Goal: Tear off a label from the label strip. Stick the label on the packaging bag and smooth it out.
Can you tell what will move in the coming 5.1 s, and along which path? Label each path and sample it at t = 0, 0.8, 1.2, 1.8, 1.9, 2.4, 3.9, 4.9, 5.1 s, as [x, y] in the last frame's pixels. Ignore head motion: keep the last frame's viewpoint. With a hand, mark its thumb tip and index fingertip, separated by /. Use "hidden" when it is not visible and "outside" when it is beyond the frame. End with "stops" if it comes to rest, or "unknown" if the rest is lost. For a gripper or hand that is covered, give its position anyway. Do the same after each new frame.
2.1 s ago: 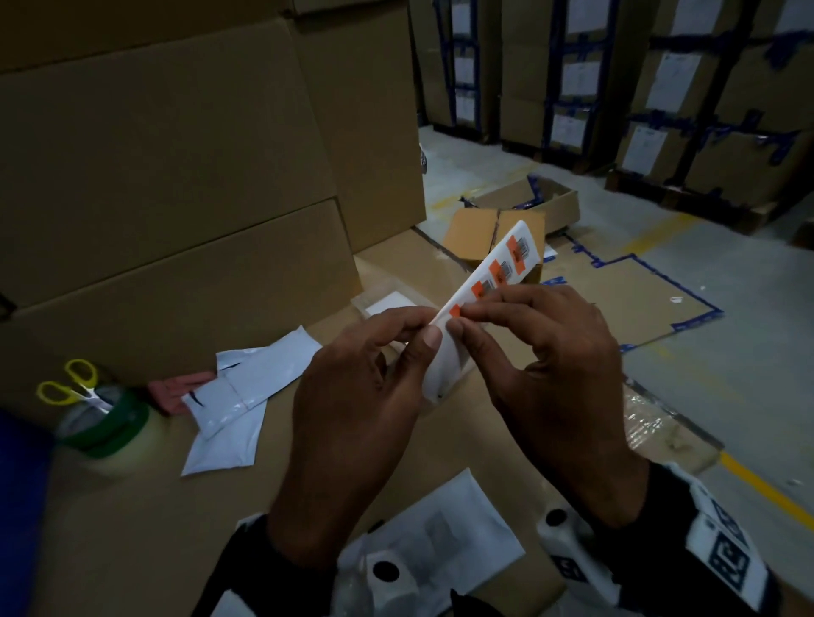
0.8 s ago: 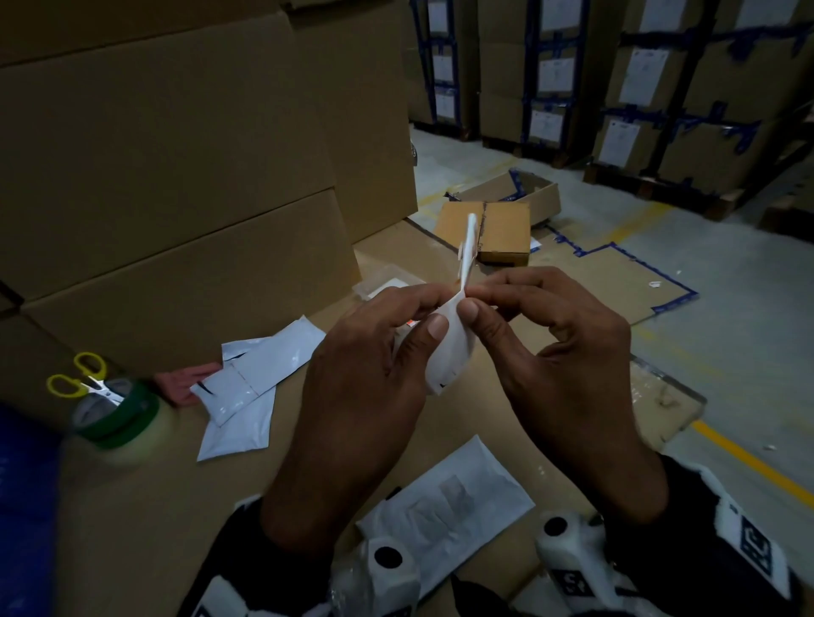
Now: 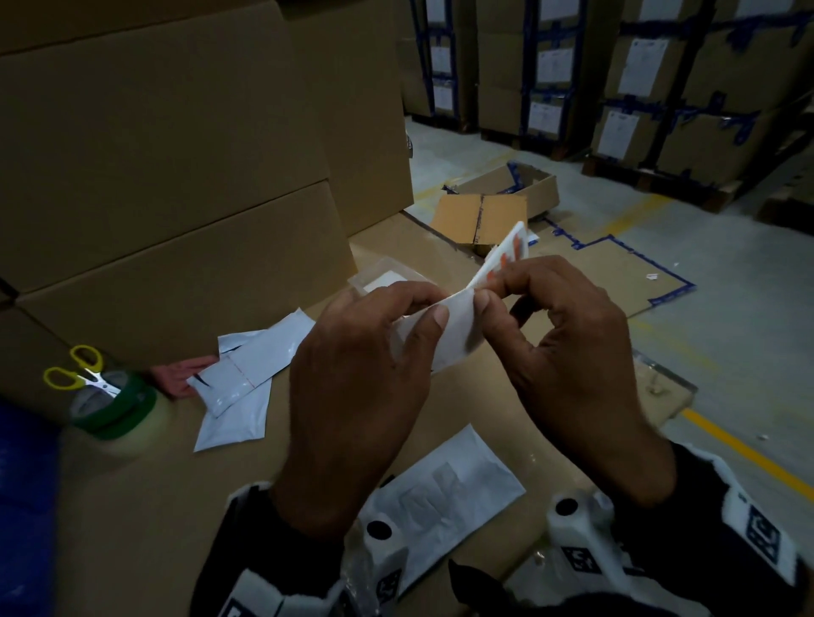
white strip of orange barcode labels: [455, 318] [500, 310] [527, 302] [528, 321] [521, 331] [499, 343] [514, 358] stops
small orange barcode label: [480, 290] [538, 298] [566, 286] [639, 294] [612, 298] [591, 308] [476, 449] [425, 499] [421, 501]
left hand: [447, 310]/[439, 294] [477, 313]/[460, 315] [505, 299]/[491, 306] [518, 291]/[514, 306] [514, 292]/[511, 306] [509, 321]/[496, 305] [395, 521]/[397, 498] [380, 564]/[379, 519] [383, 564]/[375, 507]
right hand: [486, 297]/[490, 299] [559, 292]/[566, 296] [590, 284]/[590, 290] [648, 282]/[641, 289] [628, 292]/[620, 297] [602, 302]/[598, 311] [487, 443]/[465, 448] [429, 498]/[418, 480] [425, 493]/[419, 500]

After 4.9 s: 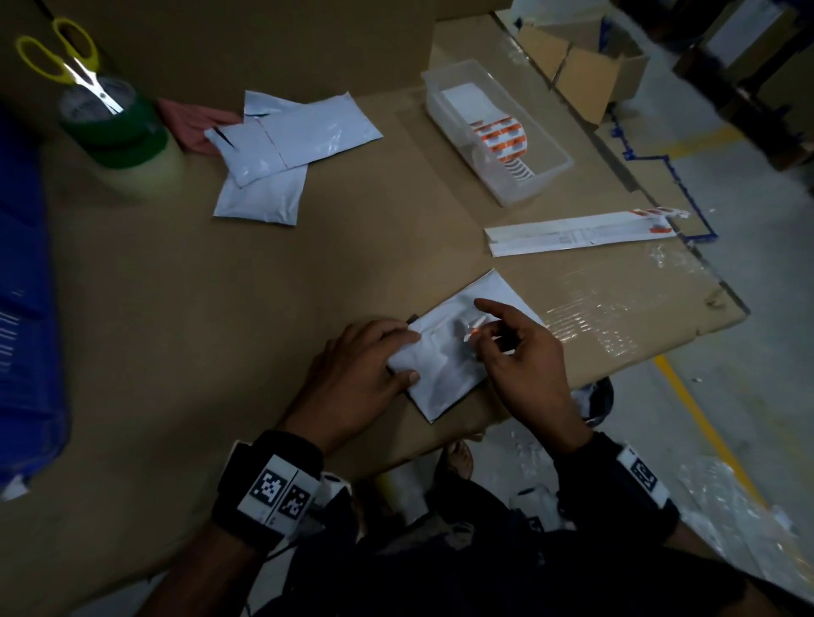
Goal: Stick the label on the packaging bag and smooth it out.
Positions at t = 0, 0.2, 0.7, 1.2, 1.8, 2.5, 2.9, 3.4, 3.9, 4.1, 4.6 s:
small orange barcode label: [476, 329] [472, 330] [461, 334] [443, 344] [437, 343] [435, 350] [447, 339] [435, 352] [437, 352] [437, 352] [441, 347]
left hand: [415, 372]/[417, 335] [417, 373]/[416, 324] [420, 379]/[415, 329] [420, 389]/[408, 331] stops
right hand: [480, 330]/[473, 310] [479, 324]/[471, 328] [459, 331]/[462, 338] [435, 342]/[442, 352] [431, 346]/[449, 340] [437, 344]/[442, 334] [459, 324]/[455, 338] [440, 343]/[443, 350] [435, 349]/[447, 339] [434, 346]/[449, 343] [458, 335]/[461, 341]

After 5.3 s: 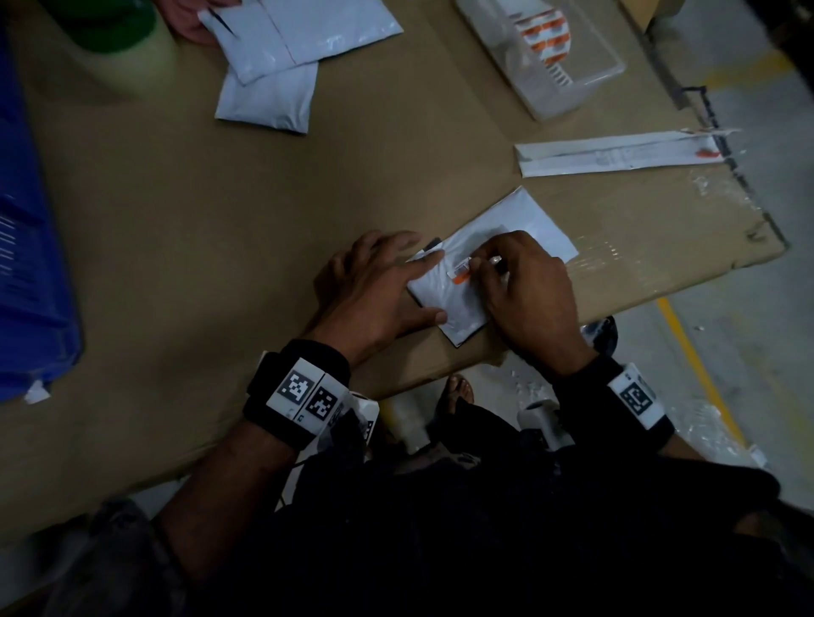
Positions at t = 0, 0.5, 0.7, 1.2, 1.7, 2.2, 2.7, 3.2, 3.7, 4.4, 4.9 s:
small orange barcode label: [462, 271] [480, 250] [487, 256] [477, 254] [492, 243] [498, 252] [510, 263] hidden hidden hidden hidden
left hand: [448, 313]/[439, 249] [447, 314]/[440, 247] [447, 314]/[440, 249] [446, 314]/[442, 246] [444, 311]/[439, 245] [446, 313]/[440, 247] [446, 314]/[438, 244] [447, 306]/[420, 244] [456, 318]/[417, 258] [451, 317]/[416, 258] [425, 296]/[417, 280]
right hand: [477, 258]/[479, 268] [500, 245]/[495, 254] [500, 240]/[497, 257] [486, 256]/[488, 252] [488, 252]/[506, 243] [493, 258]/[512, 254] [510, 267]/[498, 268] [505, 256]/[497, 268] [472, 274]/[475, 270] [502, 253]/[492, 269] [519, 256]/[491, 266]

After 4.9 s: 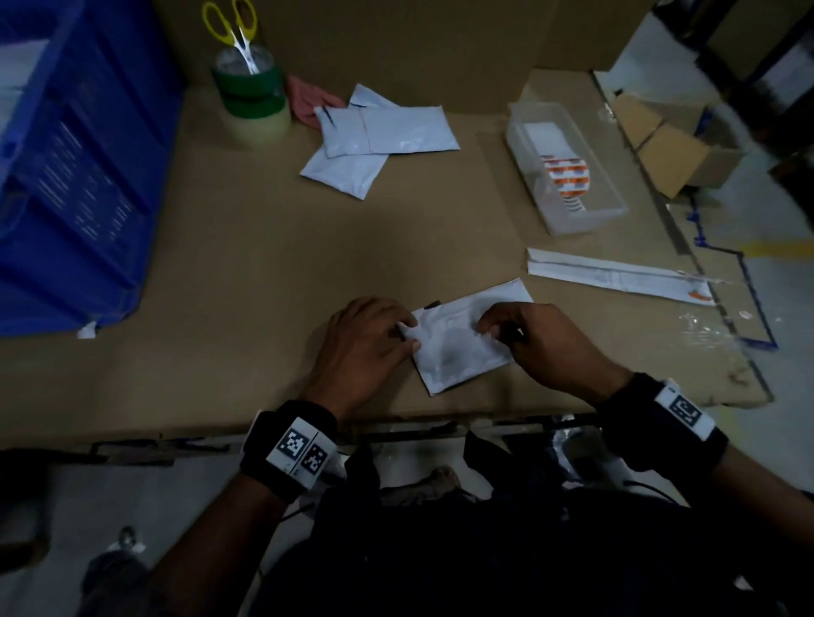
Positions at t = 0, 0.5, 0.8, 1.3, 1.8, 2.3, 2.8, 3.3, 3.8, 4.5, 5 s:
small orange barcode label: hidden [481, 327] [470, 335] [450, 336] [448, 335] [446, 333] [449, 331] [441, 334] [439, 335] [445, 334] [447, 333]
left hand: [415, 343]/[412, 328] [426, 334]/[427, 330] [435, 339]/[434, 330] [429, 370]/[428, 323] [429, 370]/[427, 323] [430, 369]/[428, 320] [434, 368]/[448, 314] stops
right hand: [504, 333]/[479, 334] [488, 326]/[478, 324] [470, 324]/[471, 321] [453, 338]/[457, 326] [446, 339]/[449, 318] [458, 336]/[474, 339] [465, 332]/[470, 341] [457, 336]/[468, 343] [445, 338]/[462, 347] [456, 329]/[479, 321] [431, 342]/[475, 322]

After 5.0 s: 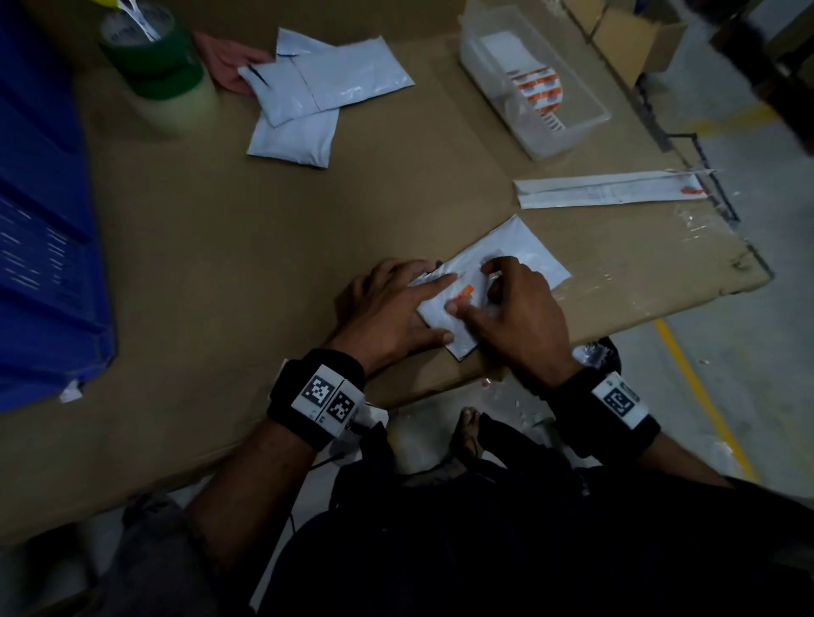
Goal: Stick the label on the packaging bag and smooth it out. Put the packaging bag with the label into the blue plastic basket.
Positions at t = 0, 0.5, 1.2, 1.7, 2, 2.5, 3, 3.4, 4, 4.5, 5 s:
small orange barcode label: [462, 294] [461, 295] [461, 298] [461, 298] [461, 298] [461, 298] [461, 298] [461, 298] [461, 296] [500, 364] [117, 300]
white packaging bag: [488, 284] [488, 284] [488, 284] [488, 284] [488, 284] [488, 284] [488, 284] [488, 284] [482, 288] [512, 357] [150, 295]
left hand: [455, 335]/[452, 272] [452, 334]/[452, 273] [452, 332]/[447, 270] [450, 332]/[445, 269] [451, 332]/[444, 269] [449, 329]/[444, 264] [463, 333]/[420, 284] [463, 340]/[418, 284] [446, 334]/[415, 292] [398, 342]/[380, 312] outside
right hand: [447, 307]/[483, 273] [456, 293]/[488, 271] [476, 324]/[472, 288] [484, 317]/[486, 272] [464, 339]/[461, 290] [481, 324]/[468, 285] [481, 334]/[462, 294] [479, 344]/[457, 301] [493, 346]/[463, 251] [547, 379]/[497, 335] [127, 372]/[141, 277]

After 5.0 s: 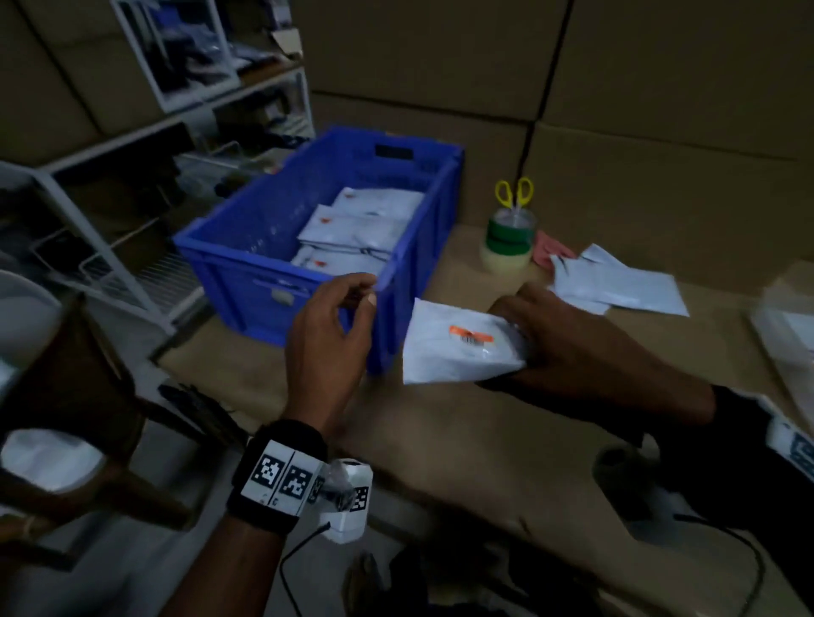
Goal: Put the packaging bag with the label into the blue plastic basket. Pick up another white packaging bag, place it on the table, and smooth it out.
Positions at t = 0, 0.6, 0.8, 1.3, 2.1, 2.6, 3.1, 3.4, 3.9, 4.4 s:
small orange barcode label: [471, 337] [309, 213] [302, 251] [320, 260] stops
white packaging bag: [486, 343] [318, 215] [315, 253] [331, 263] stops
pair of white packaging bags: [610, 284] [610, 284] [610, 284] [610, 284] [610, 284] [610, 284] [584, 289] [601, 258] [644, 307] [621, 350]
left hand: [359, 292]/[362, 278] [229, 199]/[234, 197] [229, 199]/[234, 197] [233, 198]/[236, 197] [268, 211]/[270, 214] [493, 334]/[501, 312] [524, 417]/[516, 354] [526, 415]/[515, 355] [523, 412]/[511, 356] [557, 391]/[560, 350]
right hand: [464, 370]/[488, 333] [313, 238]/[332, 215] [308, 268]/[328, 237] [318, 280]/[327, 237] [328, 204]/[344, 200] [580, 305]/[586, 272] [599, 304]/[605, 265] [629, 261]/[641, 239] [674, 320]/[694, 292] [637, 373]/[673, 334]

